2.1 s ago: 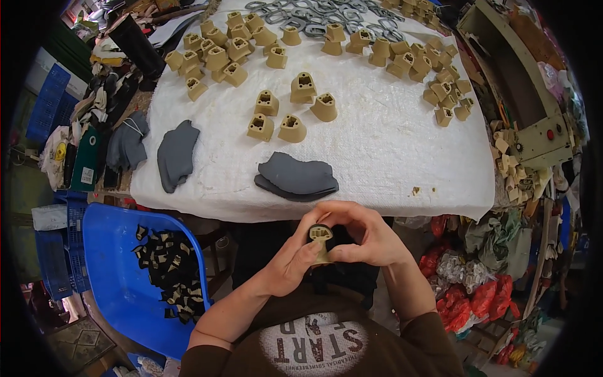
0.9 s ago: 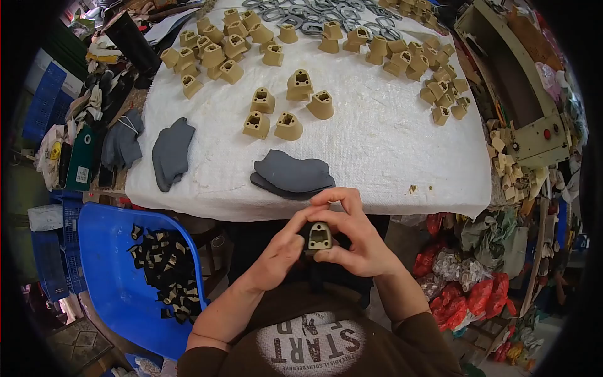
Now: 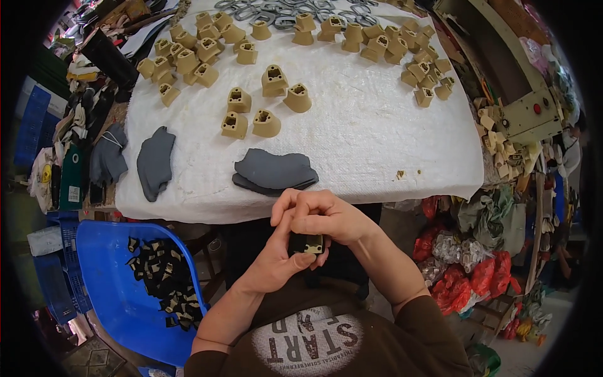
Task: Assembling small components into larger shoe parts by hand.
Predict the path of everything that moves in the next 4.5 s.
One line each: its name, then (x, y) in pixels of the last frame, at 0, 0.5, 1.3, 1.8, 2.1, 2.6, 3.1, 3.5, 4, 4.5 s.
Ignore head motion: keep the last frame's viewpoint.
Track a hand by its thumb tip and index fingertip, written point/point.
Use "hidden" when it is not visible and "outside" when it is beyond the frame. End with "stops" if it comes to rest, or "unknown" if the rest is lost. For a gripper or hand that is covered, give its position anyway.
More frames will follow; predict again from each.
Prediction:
tan shoe heel with black cover: (308, 243) (292, 228) (306, 211) (301, 237) (305, 252) (295, 230) (285, 216) (294, 238) stops
left hand: (312, 259)/(320, 217) (281, 222)/(299, 208) (299, 232)/(283, 188) (296, 240)/(301, 204) (304, 250)/(314, 224) (285, 220)/(297, 208) (255, 205)/(297, 211) (281, 227)/(283, 226) (283, 235)/(273, 214) (303, 256)/(289, 231)
right hand: (294, 222)/(301, 231) (309, 220)/(283, 209) (317, 212)/(304, 183) (312, 214)/(301, 207) (301, 236)/(296, 242) (306, 222)/(286, 206) (301, 225)/(297, 211) (301, 220)/(303, 225) (301, 218)/(305, 221) (301, 224)/(302, 221)

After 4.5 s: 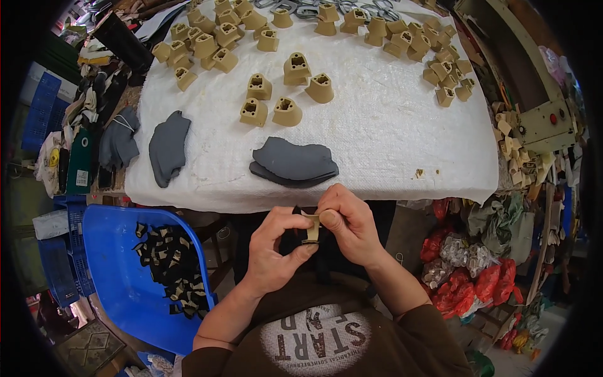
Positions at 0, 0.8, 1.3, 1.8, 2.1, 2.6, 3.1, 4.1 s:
tan shoe heel with black cover: (310, 227) (297, 230) (165, 271) hidden hidden hidden hidden hidden
tan plastic shoe heel: (320, 89) (320, 89) (320, 89) (320, 89) (320, 89) (320, 89) (343, 94) (322, 223)
gray-black fabric heel cover: (295, 159) (295, 159) (288, 157) (287, 149) (313, 123) (280, 164) (278, 173) (285, 201)
left hand: (320, 250)/(307, 224) (303, 251)/(287, 208) (171, 271)/(154, 263) (223, 205)/(224, 192) (291, 182)/(298, 170) (274, 166)/(293, 156) (263, 170)/(289, 162) (286, 205)/(310, 180)
right hand: (320, 216)/(321, 214) (309, 229)/(311, 211) (312, 177)/(309, 162) (298, 163)/(302, 160) (324, 138)/(321, 139) (311, 154)/(310, 137) (330, 99)/(345, 87) (318, 243)/(336, 200)

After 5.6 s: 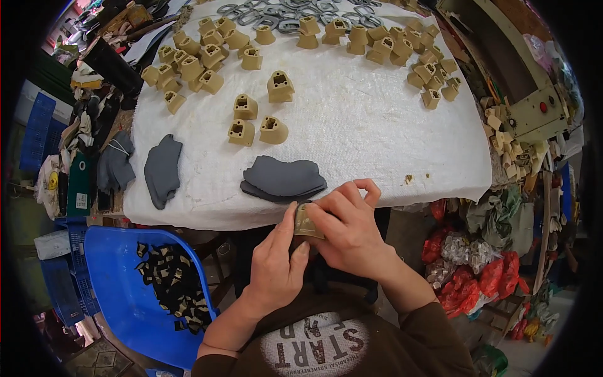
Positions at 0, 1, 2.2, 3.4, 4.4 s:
tan plastic shoe heel: (307, 222) (317, 232) (287, 236) (300, 238) (300, 241)
gray-black fabric heel cover: (302, 205) (334, 232) (302, 225) (327, 235) (306, 248)
left hand: (300, 240)/(293, 204) (295, 249)/(296, 235) (290, 243)/(294, 224) (296, 238)/(299, 208) (284, 222)/(313, 209)
right hand: (316, 233)/(312, 214) (312, 251)/(317, 217) (319, 275)/(324, 233) (325, 250)/(320, 220) (316, 254)/(307, 242)

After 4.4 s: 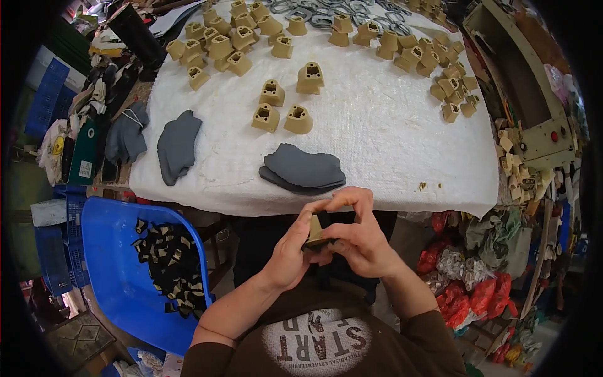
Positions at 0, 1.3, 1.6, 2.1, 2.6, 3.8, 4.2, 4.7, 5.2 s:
tan plastic shoe heel: (316, 233) (318, 235) (330, 246) (328, 243) (317, 235) (311, 218) (313, 222) (334, 245) (328, 231)
gray-black fabric heel cover: (320, 240) (316, 228) (329, 236) (322, 233) (314, 226) (309, 211) (313, 214) (327, 234) (329, 217)
left hand: (302, 212)/(330, 203) (314, 237)/(325, 211) (323, 246)/(336, 216) (329, 252)/(331, 211) (313, 228)/(319, 212) (314, 218)/(299, 184) (319, 219)/(306, 188) (324, 247)/(338, 219) (317, 220)/(332, 210)
right hand: (329, 247)/(324, 235) (322, 249)/(305, 217) (331, 227)/(318, 229) (328, 228)/(306, 227) (323, 231)/(306, 213) (322, 232)/(336, 206) (319, 226)/(340, 207) (330, 219)/(319, 227) (343, 220)/(314, 211)

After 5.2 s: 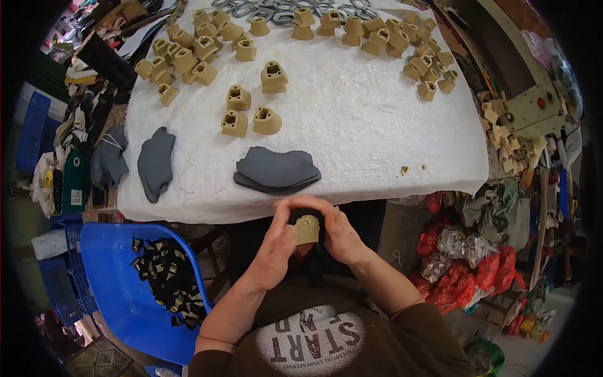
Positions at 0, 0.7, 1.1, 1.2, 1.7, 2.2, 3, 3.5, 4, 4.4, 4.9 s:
tan plastic shoe heel: (306, 229) (288, 219) (303, 238) (303, 242) (295, 236) (289, 242) (191, 241) (161, 277) hidden hidden hidden
gray-black fabric heel cover: (306, 215) (284, 204) (295, 240) (295, 242) (286, 236) (279, 241) (188, 246) (161, 277) hidden hidden hidden
gray-black fabric heel cover: (277, 167) (277, 167) (277, 167) (277, 167) (277, 167) (277, 167) (277, 167) (274, 165) (270, 160) (317, 120) (242, 179)
left hand: (293, 220)/(309, 208) (253, 206)/(298, 206) (288, 230)/(286, 223) (290, 229)/(284, 232) (303, 247)/(288, 221) (301, 261)/(287, 229) (201, 250)/(184, 234) (168, 278)/(150, 270) (255, 209)/(258, 197) (276, 189)/(279, 171) (219, 180)/(245, 162)
right hand: (320, 217)/(291, 211) (308, 231)/(300, 212) (307, 221)/(308, 225) (303, 224)/(307, 228) (299, 224)/(299, 222) (306, 236)/(303, 227) (299, 198)/(298, 182) (289, 180)/(287, 165) (284, 166)/(287, 163) (331, 137)/(331, 136) (263, 131)/(264, 110)

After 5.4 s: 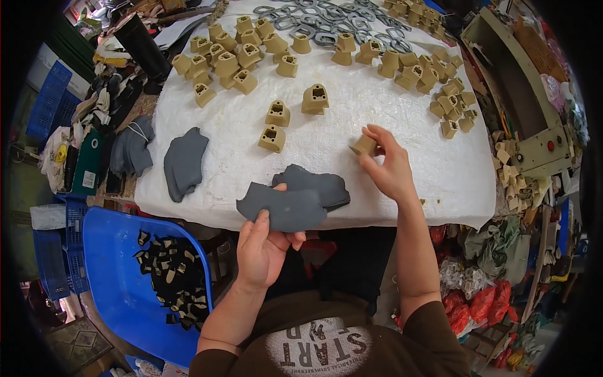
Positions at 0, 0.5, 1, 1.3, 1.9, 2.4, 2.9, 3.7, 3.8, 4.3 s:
tan plastic shoe heel: (364, 144) (387, 191) (332, 254) (332, 252) (331, 237) (330, 234) (331, 256) (340, 252) stops
gray-black fabric heel cover: (283, 206) (302, 221) (302, 232) (299, 235) (307, 231) (324, 218) (344, 257) (356, 253) stops
left hand: (261, 209)/(281, 188) (283, 224)/(300, 200) (299, 237)/(324, 212) (300, 240)/(324, 214) (296, 239)/(310, 215) (324, 250)/(316, 212) (319, 254)/(345, 249) (327, 269)/(326, 254) (332, 270)/(327, 257) (291, 266)/(296, 234)
right hand: (360, 156)/(365, 130) (372, 209)/(394, 172) (323, 268)/(341, 239) (324, 267)/(341, 239) (331, 250)/(341, 226) (333, 246)/(335, 225) (333, 270)/(331, 243) (331, 268)/(338, 237) stops

